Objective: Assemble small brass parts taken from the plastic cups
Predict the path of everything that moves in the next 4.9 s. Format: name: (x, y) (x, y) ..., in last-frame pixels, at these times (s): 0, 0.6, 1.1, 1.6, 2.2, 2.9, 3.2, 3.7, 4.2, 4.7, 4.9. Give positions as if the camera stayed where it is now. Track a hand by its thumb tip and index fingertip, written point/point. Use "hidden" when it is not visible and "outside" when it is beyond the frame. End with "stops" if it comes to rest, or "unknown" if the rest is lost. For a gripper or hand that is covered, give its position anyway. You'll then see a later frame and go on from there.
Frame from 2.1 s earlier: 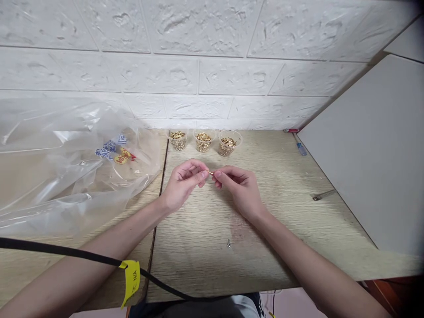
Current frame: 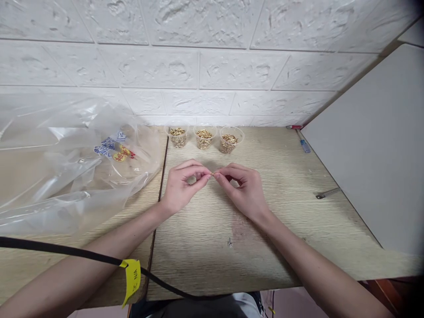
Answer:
left hand: (211, 175)/(212, 176) (210, 179)/(214, 182) (211, 177)/(213, 177) (210, 180)/(213, 182) (208, 180)/(210, 182) stops

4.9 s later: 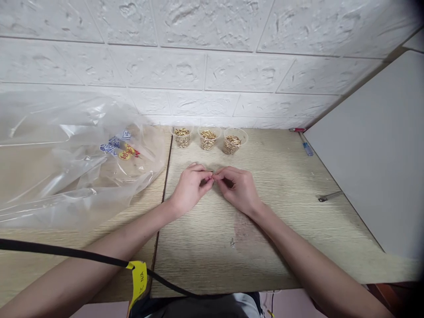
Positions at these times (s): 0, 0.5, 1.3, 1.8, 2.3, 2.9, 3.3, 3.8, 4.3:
thin brass pin assembly: (213, 178) (206, 170) (209, 173) (209, 180) (211, 181) (210, 171) (210, 169) (211, 176) (218, 176)
left hand: (213, 178)/(212, 184) (196, 165)/(193, 167) (200, 176)/(203, 177) (209, 180)/(209, 181) (212, 184)/(211, 182) (204, 172)/(205, 164) (205, 169)/(206, 172) (209, 179)/(207, 182) (216, 182)/(217, 185)
right hand: (219, 178)/(213, 184) (226, 168)/(223, 169) (215, 174)/(215, 175) (208, 179)/(208, 181) (210, 180)/(211, 188) (219, 169)/(218, 175) (217, 165)/(215, 169) (215, 168)/(213, 173) (219, 166)/(219, 169)

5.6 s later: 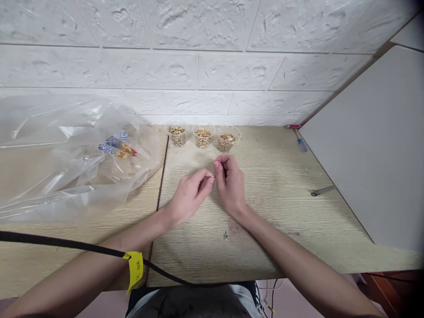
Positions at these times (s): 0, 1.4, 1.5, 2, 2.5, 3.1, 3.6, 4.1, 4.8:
thin brass pin assembly: (213, 173) (203, 165) (204, 165) (205, 164) (206, 169) (206, 167) (206, 169) (200, 160) (200, 162)
left hand: (213, 179)/(211, 187) (195, 164)/(197, 162) (195, 164)/(197, 163) (201, 165)/(203, 158) (206, 171)/(210, 168) (205, 169)/(206, 169) (206, 171)/(208, 170) (191, 157)/(189, 155) (198, 162)/(192, 152)
right hand: (216, 162)/(215, 165) (212, 167)/(211, 170) (212, 168)/(211, 170) (213, 164)/(212, 167) (206, 168)/(206, 172) (207, 168)/(205, 170) (206, 169)/(207, 172) (218, 163)/(219, 166) (215, 163)/(216, 165)

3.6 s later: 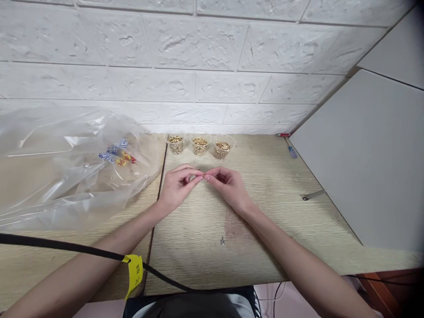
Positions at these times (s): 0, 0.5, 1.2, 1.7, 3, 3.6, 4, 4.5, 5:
thin brass pin assembly: (203, 175) (197, 167) (198, 169) (201, 176) (202, 176) (202, 177) (203, 177) (202, 178) (211, 170)
left hand: (203, 177)/(205, 176) (189, 164)/(187, 163) (195, 169)/(190, 159) (201, 176)/(198, 165) (203, 178)/(202, 177) (202, 179)/(202, 178) (201, 180)/(203, 178) (201, 180)/(198, 183) (176, 140)/(175, 144)
right hand: (203, 176)/(204, 178) (214, 169)/(215, 172) (211, 170)/(213, 172) (204, 175)/(204, 175) (203, 175)/(203, 179) (201, 176)/(201, 180) (201, 177)/(201, 181) (202, 177)/(203, 181) (213, 169)/(214, 174)

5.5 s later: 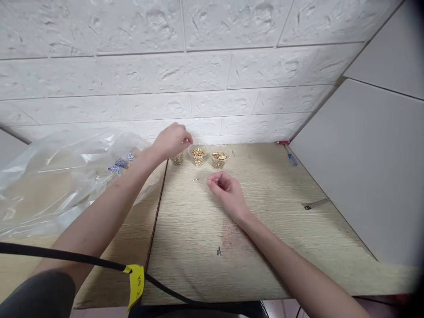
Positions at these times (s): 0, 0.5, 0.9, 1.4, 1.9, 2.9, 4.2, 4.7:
clear plastic cup of brass parts: (177, 157) (177, 157) (177, 157) (173, 157) (179, 164) (197, 161) stops
clear plastic cup of brass parts: (197, 155) (197, 155) (197, 155) (194, 156) (189, 147) hidden (173, 159) (173, 159)
thin brass pin assembly: (206, 179) (210, 178) (210, 178) (202, 179) (195, 179) stops
tiny brass fitting: hidden hidden hidden hidden hidden (172, 131) (194, 179) (197, 186)
left hand: (186, 142)/(190, 145) (174, 135)/(183, 140) (177, 145)/(183, 145) (172, 147)/(175, 149) (178, 152)/(179, 155) (168, 127)/(171, 132) (194, 181)/(197, 180) (196, 188)/(199, 189)
right hand: (207, 181)/(210, 182) (211, 176)/(212, 181) (210, 176)/(212, 181) (200, 159)/(198, 165) (189, 143)/(188, 147) unknown

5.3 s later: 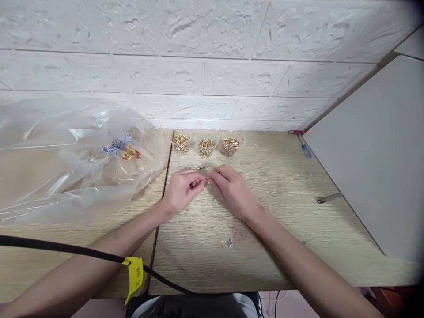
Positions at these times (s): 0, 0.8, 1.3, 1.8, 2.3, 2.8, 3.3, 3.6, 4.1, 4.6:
left hand: (206, 180)/(206, 186) (207, 177)/(208, 175) (207, 175)/(205, 173) (207, 177)/(203, 175) (206, 176)/(206, 174) (206, 176)/(196, 175) (205, 177)/(194, 182) (206, 177)/(197, 181) (206, 177)/(206, 177) (206, 178)/(207, 180)

